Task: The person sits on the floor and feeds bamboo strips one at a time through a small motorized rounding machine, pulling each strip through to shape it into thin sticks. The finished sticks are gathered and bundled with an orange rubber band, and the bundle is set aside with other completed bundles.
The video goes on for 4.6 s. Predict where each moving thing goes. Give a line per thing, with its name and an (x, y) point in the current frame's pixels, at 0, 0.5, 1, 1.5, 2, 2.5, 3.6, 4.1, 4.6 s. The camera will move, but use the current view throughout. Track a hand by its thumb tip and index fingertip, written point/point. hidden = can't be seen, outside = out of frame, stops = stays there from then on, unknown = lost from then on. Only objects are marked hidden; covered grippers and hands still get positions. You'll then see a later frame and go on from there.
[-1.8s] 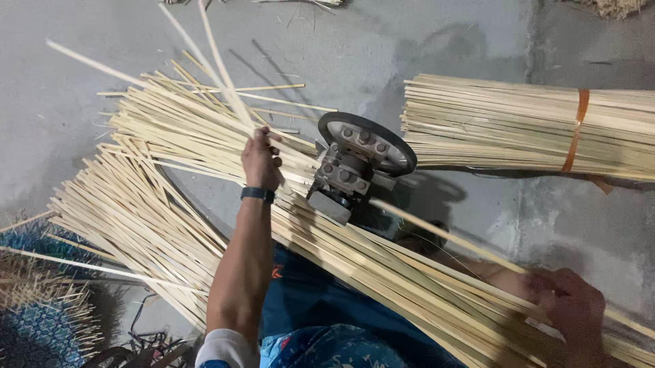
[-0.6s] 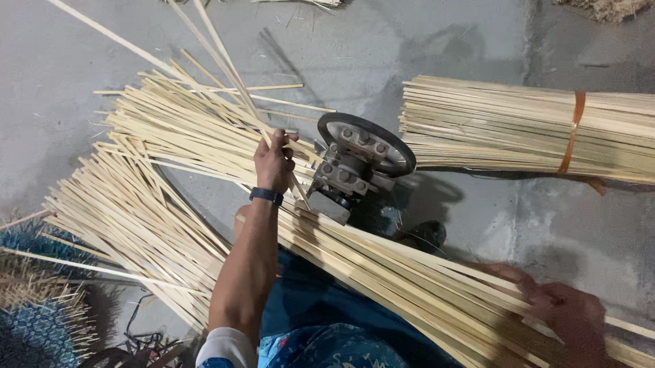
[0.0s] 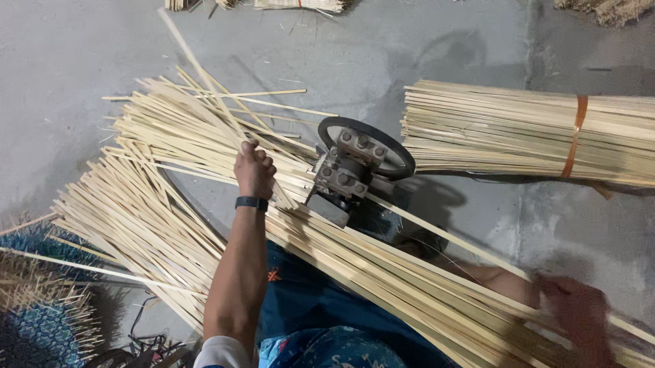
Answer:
bunch of thin bamboo sticks: (230, 125) (258, 109) (254, 111) (230, 121) (255, 106) (245, 113) (260, 112) (237, 117) (264, 110)
long bamboo strip: (507, 266) (383, 202) (160, 72) hidden hidden hidden hidden hidden hidden
long bamboo strip: hidden hidden (508, 277) (485, 255) (307, 163) (146, 80) hidden hidden hidden
long bamboo strip: hidden hidden hidden hidden (492, 288) (513, 266) (151, 63) hidden hidden
long bamboo strip: hidden hidden hidden hidden hidden hidden (507, 282) (493, 255) (310, 162)
left hand: (245, 138)/(256, 142) (278, 139)/(287, 143) (278, 133)/(281, 138) (246, 134)/(258, 137) (283, 135)/(283, 139) (267, 131)/(272, 135) (284, 133)/(287, 139) (252, 132)/(264, 136) (287, 135)/(289, 140)
right hand: (535, 279)/(543, 281) (396, 255)/(398, 250) (505, 278)/(506, 273) (432, 247)/(435, 232) (427, 263)/(426, 258) (513, 273)/(518, 270) (525, 295)/(529, 287) (463, 261)/(467, 244) (413, 270)/(414, 268)

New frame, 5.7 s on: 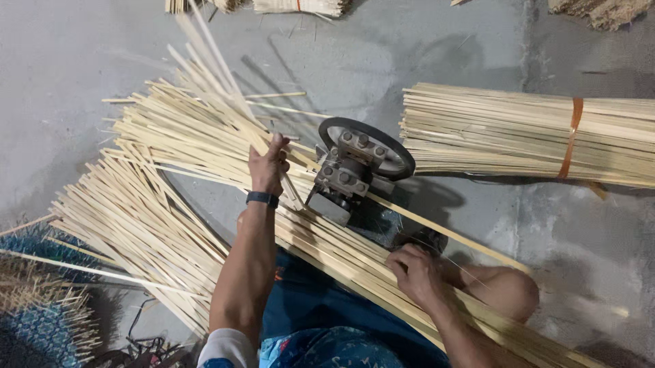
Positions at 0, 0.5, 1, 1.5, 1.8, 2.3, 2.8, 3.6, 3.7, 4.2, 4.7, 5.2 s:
bunch of thin bamboo sticks: (242, 118) (251, 114) (225, 120) (259, 116) (261, 113) (219, 118) (257, 120) (230, 111) (222, 113) (249, 122) (260, 113) (232, 114)
long bamboo strip: (420, 220) (164, 82) hidden hidden hidden hidden hidden hidden hidden hidden hidden hidden
long bamboo strip: hidden (481, 280) (492, 258) (305, 159) (169, 78) hidden hidden hidden hidden hidden hidden hidden
long bamboo strip: hidden hidden hidden (492, 294) (531, 281) (507, 264) (385, 197) hidden hidden hidden hidden hidden
long bamboo strip: hidden hidden hidden hidden hidden hidden hidden (506, 274) (525, 273) (473, 245) (262, 131) hidden
left hand: (277, 135)/(272, 136) (278, 134)/(275, 132) (244, 132)/(249, 139) (285, 136)/(283, 139) (285, 135)/(283, 134) (240, 132)/(244, 137) (283, 136)/(287, 141) (250, 127)/(259, 130) (238, 129)/(250, 133) (281, 139)/(279, 143) (286, 136)/(286, 137) (251, 128)/(257, 130)
right hand: (387, 265)/(390, 257) (479, 280)/(475, 273) (439, 250)/(442, 235) (432, 271)/(431, 264) (509, 271)/(508, 264) (469, 252)/(467, 244) (382, 254)/(383, 250) (506, 281)/(505, 267) (518, 278)/(518, 265) (405, 265)/(407, 248) (424, 286)/(429, 268) (479, 282)/(481, 275)

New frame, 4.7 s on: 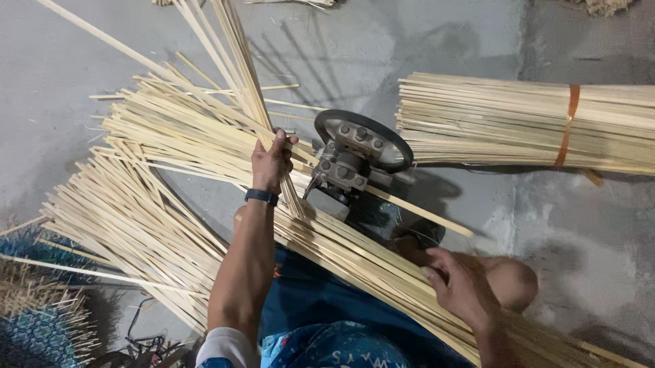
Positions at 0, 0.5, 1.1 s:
bunch of thin bamboo sticks: (254, 107) (225, 109) (240, 114)
long bamboo strip: hidden (501, 278) (476, 237)
left hand: (281, 130)/(281, 132) (244, 122)/(251, 125) (272, 138)/(270, 138)
right hand: (424, 277)/(428, 259) (478, 271)/(480, 265) (406, 244)/(408, 229)

